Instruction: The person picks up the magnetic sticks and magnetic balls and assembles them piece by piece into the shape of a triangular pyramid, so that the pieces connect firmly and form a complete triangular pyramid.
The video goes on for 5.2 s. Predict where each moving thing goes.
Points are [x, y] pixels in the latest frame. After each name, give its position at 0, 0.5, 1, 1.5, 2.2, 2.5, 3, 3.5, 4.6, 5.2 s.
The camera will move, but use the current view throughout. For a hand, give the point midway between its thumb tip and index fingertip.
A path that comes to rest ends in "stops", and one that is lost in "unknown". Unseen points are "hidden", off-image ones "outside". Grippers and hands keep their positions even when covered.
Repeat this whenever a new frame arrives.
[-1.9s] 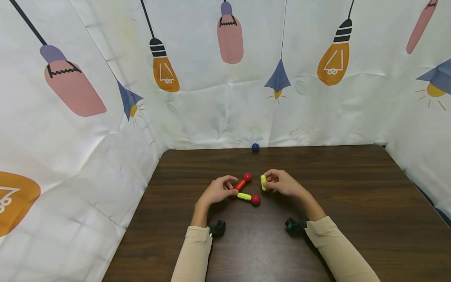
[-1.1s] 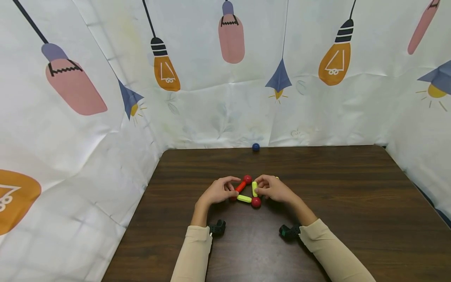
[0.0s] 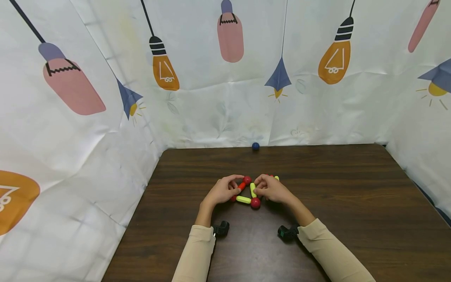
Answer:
left hand: [236, 186] [237, 187] [237, 188] [237, 188] [235, 186] [234, 184] [229, 193] stops
right hand: [248, 190] [247, 191] [247, 192] [247, 193] [248, 191] [252, 188] [271, 174] [269, 181] [275, 184] [275, 173]

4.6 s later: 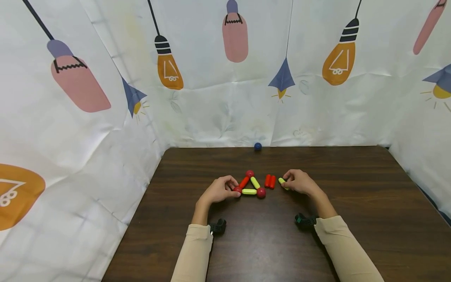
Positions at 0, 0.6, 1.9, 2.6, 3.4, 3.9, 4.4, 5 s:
yellow magnetic stick: [283, 183] [283, 174] [261, 183] stops
right hand: [278, 184] [278, 174] [253, 187] [252, 187] [251, 188] [261, 179] [267, 177] [269, 181]

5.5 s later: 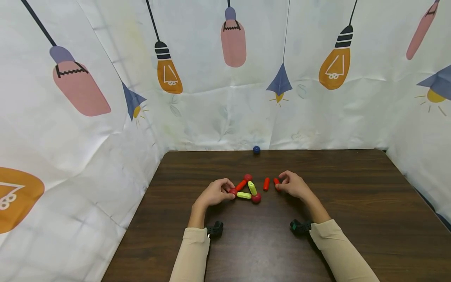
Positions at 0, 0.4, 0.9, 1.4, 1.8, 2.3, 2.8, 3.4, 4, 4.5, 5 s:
yellow magnetic stick: [252, 187] [251, 191] [249, 191] [249, 191] [250, 192] [249, 194] [248, 197] [246, 198] [245, 199] [241, 196] [240, 196]
yellow magnetic stick: [252, 188] [249, 191] [245, 194] [245, 193] [245, 193] [244, 196] [241, 197] [238, 198] [236, 198] [231, 190] [230, 190]
red magnetic stick: [277, 184] [278, 184] [278, 176] [280, 174] [276, 174] [266, 177] [253, 181] [250, 184] [251, 186] stops
left hand: [228, 195] [225, 194] [224, 189] [224, 189] [225, 189] [226, 189] [226, 189] [226, 187] [227, 185] [224, 180] [218, 195]
right hand: [272, 183] [274, 186] [274, 179] [273, 177] [270, 177] [259, 180] [246, 183] [243, 185] [243, 189] stops

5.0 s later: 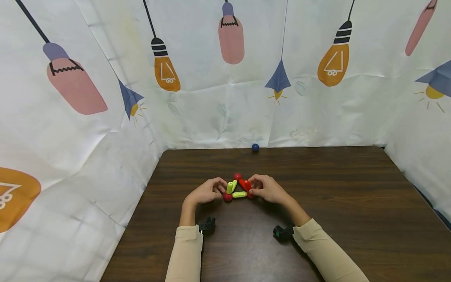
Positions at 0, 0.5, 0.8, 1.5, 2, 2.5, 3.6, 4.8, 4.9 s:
magnetic stick and ball assembly: [239, 190] [240, 188] [242, 187] [243, 187] [243, 188] [244, 187] [247, 187] [258, 189] [258, 190]
yellow magnetic stick: [239, 194] [240, 193] [242, 192] [243, 192] [243, 192] [244, 193] [246, 193] [257, 194] [257, 194]
yellow magnetic stick: [229, 188] [231, 185] [232, 184] [236, 184] [236, 184] [238, 184] [240, 184] [252, 185] [252, 185]
red magnetic stick: [247, 186] [248, 185] [249, 185] [250, 184] [250, 185] [251, 185] [254, 185] [265, 188] [265, 188]
red magnetic stick: [265, 182] [265, 182] [265, 182] [265, 182] [265, 182] [267, 184] [273, 175] [271, 171] [270, 172]
left hand: [217, 193] [221, 193] [224, 192] [228, 191] [225, 193] [227, 193] [229, 192] [240, 192] [240, 192]
right hand: [242, 190] [243, 190] [244, 190] [245, 190] [257, 181] [259, 184] [266, 178] [264, 175] [263, 175]

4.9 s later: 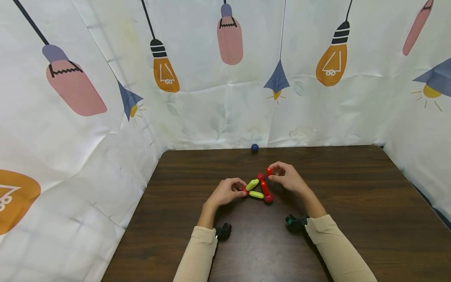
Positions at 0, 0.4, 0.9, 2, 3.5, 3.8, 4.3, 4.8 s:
red magnetic stick: [270, 172] [266, 173] [264, 177] [263, 180] stops
right hand: [263, 175] [259, 176] [258, 179] [258, 181] [256, 184] stops

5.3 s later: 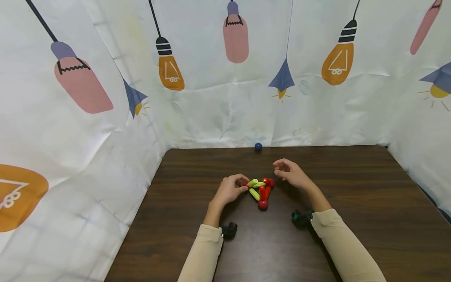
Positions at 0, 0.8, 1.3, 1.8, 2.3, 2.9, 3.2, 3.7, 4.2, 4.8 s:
blue magnetic ball: [258, 146] [258, 146] [259, 150] [261, 153] [268, 158] [264, 165] [260, 174] [262, 180] stops
right hand: [268, 169] [250, 150] [250, 153] [252, 157] [259, 160] [256, 167] [252, 176] [253, 182] stops

